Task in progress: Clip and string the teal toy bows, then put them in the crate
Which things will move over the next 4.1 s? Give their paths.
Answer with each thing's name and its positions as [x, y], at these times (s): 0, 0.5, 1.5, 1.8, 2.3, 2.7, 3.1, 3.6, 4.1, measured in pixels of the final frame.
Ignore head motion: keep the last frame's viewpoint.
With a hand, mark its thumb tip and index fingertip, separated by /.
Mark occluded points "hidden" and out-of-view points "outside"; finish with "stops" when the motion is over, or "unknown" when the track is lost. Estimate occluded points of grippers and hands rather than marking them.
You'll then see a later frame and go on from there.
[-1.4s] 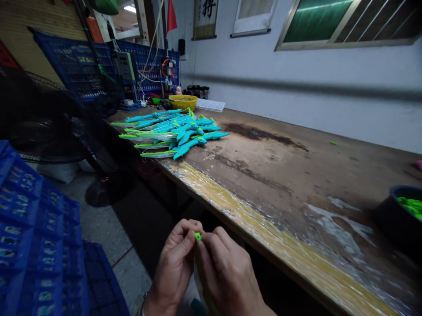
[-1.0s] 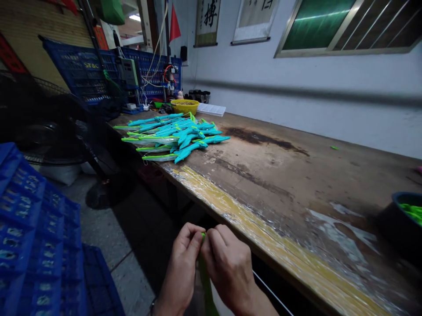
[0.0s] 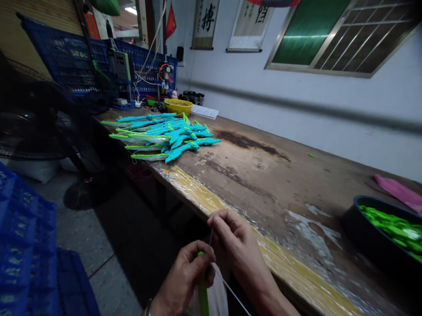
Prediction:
teal and green toy bow: [203, 294] [197, 296] [194, 295] [194, 286] [198, 300] [201, 298] [200, 301] [201, 301] [199, 306]
white bowstring: [224, 283] [200, 254] [205, 251] [204, 255] [203, 262] [208, 256] [208, 259] [211, 262] [211, 257]
left hand: [211, 253]/[210, 259] [205, 251]/[202, 262] [204, 248]/[203, 260] [203, 249]/[203, 257] [204, 249]/[204, 259] [208, 255]/[206, 261] [207, 255]/[206, 265] stops
right hand: [213, 212]/[212, 224] [204, 253]/[204, 264] [211, 262]/[205, 271] [208, 259]/[204, 265] [210, 256]/[204, 262] [213, 260]/[212, 270] [209, 259]/[208, 264] [213, 257]/[211, 264] [215, 257]/[214, 262]

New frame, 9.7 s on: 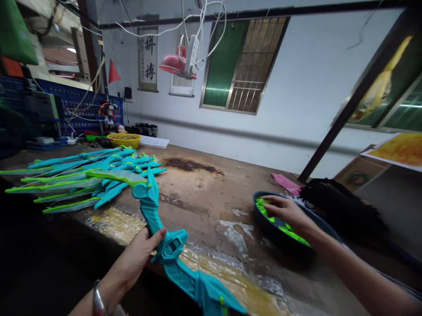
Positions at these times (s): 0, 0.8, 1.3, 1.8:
teal and green toy bow: [170, 248] [187, 275] [196, 269] [197, 273]
small green plastic clip: hidden [208, 275] [205, 293] [201, 293]
left hand: [171, 228]/[167, 233] [184, 276]/[188, 250] [197, 285]/[197, 250] [197, 287]/[199, 249]
right hand: [256, 204]/[256, 204] [203, 284]/[199, 264] [210, 289]/[208, 289] [212, 289]/[204, 289]

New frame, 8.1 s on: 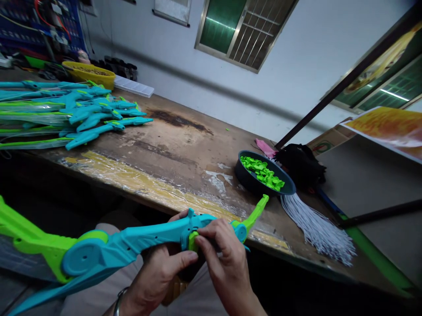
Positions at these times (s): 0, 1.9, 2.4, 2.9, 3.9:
teal and green toy bow: [188, 232] hidden hidden [205, 304] [227, 309]
white bowstring: hidden [268, 232] [262, 304] outside outside
right hand: [200, 235]/[198, 242] [257, 259]/[258, 269] [284, 262]/[263, 253] [311, 263]/[291, 254] [284, 279]/[277, 287]

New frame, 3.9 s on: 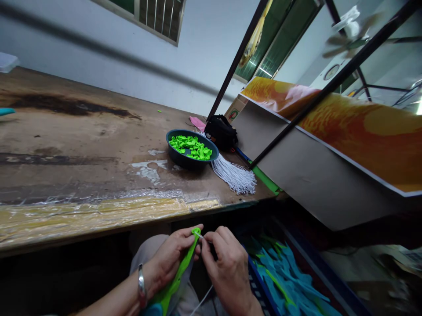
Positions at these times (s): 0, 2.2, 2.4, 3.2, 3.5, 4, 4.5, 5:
teal and green toy bow: [162, 303] outside outside hidden hidden hidden hidden hidden
left hand: [203, 239]/[206, 228] outside unknown

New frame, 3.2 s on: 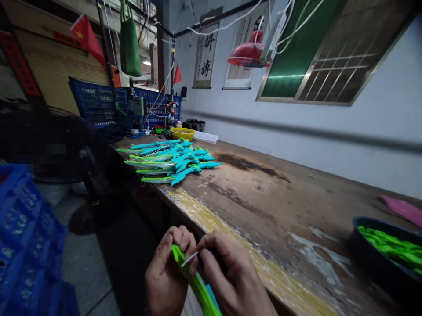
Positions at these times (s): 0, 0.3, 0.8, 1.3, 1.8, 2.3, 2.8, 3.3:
teal and green toy bow: [208, 303] [179, 271] [178, 270] [195, 269] [202, 280] [204, 291] [213, 297] [214, 303]
white bowstring: [189, 259] [180, 263] [179, 260] [183, 253] [200, 264] [215, 273] [227, 296] [223, 298]
left hand: [174, 234]/[177, 249] [167, 240]/[167, 256] [167, 240]/[167, 257] [183, 234]/[188, 240] [205, 237]/[210, 241] [213, 254]/[211, 263] [219, 261]/[217, 272] [218, 263]/[216, 273]
right hand: [202, 251]/[195, 263] [195, 258]/[186, 265] [193, 259]/[183, 264] [191, 256]/[184, 233] [217, 226]/[211, 232] [220, 254]/[216, 263] [218, 261]/[223, 270] [224, 269]/[225, 285]

